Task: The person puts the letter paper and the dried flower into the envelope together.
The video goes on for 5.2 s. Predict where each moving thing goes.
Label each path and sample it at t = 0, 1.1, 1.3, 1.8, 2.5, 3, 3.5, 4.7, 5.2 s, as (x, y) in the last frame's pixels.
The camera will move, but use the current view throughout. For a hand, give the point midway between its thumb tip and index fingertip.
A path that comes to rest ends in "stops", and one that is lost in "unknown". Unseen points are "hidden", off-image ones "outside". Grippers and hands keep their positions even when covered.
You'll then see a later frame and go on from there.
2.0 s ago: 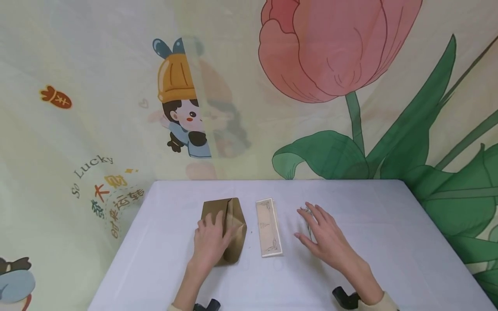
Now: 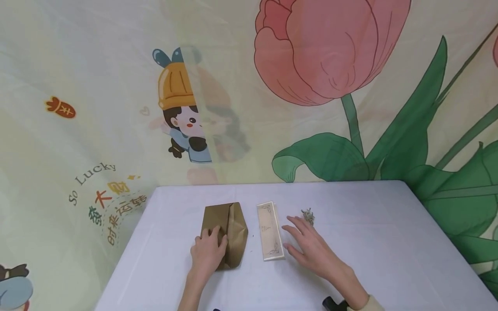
left hand: (220, 233) (220, 233) (220, 233) (220, 233) (220, 233) (221, 230) (224, 238) (224, 256) (224, 256)
right hand: (282, 238) (257, 239) (252, 240) (240, 241) (231, 250) stops

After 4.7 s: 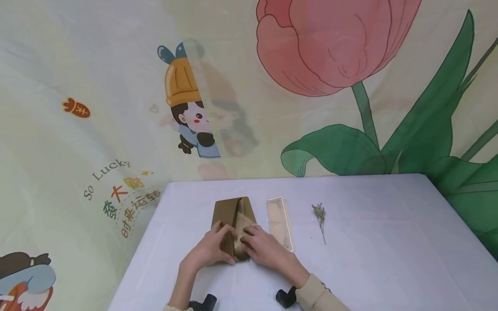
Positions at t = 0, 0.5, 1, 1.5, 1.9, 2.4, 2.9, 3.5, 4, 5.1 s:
right hand: (241, 244) (240, 246) (248, 235) (265, 223) (270, 219) (276, 217) (277, 222) (275, 227) (277, 229) (284, 222)

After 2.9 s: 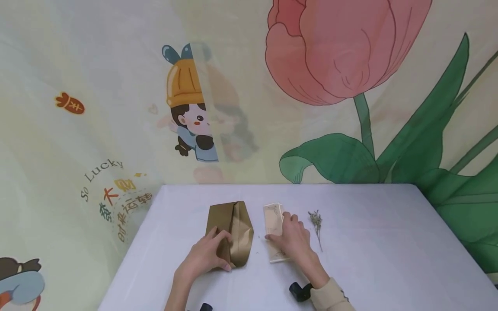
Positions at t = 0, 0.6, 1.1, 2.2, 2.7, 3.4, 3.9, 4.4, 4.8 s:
cream folded letter paper: (275, 232) (275, 232) (275, 232) (277, 231) (275, 234) (273, 233) (273, 232) (270, 230) (265, 230)

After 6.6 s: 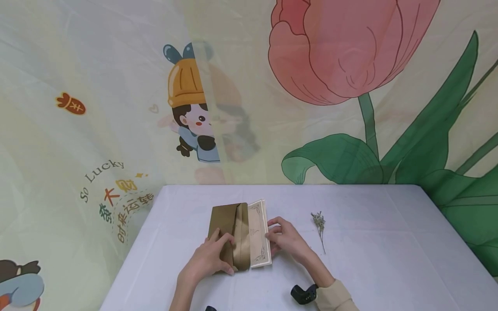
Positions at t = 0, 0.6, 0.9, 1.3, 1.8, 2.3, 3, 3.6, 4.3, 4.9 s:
cream folded letter paper: (259, 234) (257, 236) (258, 236) (255, 237) (251, 237) (249, 236) (247, 236) (245, 236) (242, 237) (241, 237)
right hand: (264, 231) (262, 233) (262, 233) (260, 234) (257, 236) (255, 234) (252, 233) (250, 234) (246, 235) (244, 237)

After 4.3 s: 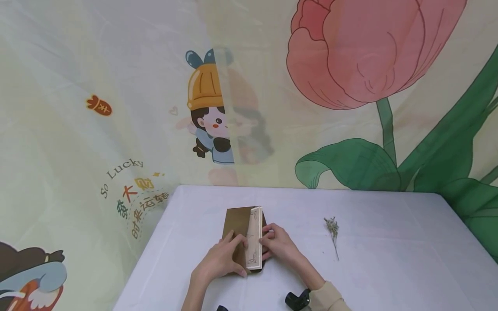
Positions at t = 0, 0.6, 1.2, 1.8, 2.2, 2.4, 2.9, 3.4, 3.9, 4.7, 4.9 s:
cream folded letter paper: (254, 238) (253, 238) (252, 239) (251, 239) (250, 239) (250, 239) (248, 239) (247, 239) (248, 238) (246, 242) (246, 244)
right hand: (258, 237) (256, 239) (254, 239) (251, 240) (250, 240) (250, 240) (246, 241) stops

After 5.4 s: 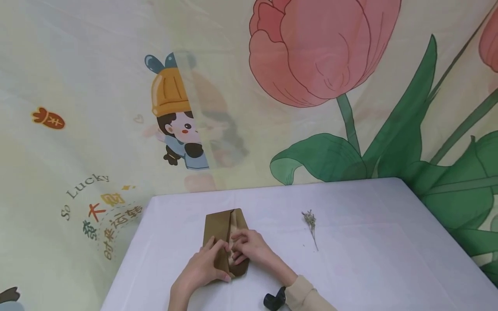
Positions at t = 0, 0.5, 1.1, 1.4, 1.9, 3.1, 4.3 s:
right hand: (231, 244) (243, 241) (254, 240) (259, 238) (272, 234) (291, 229) (309, 223)

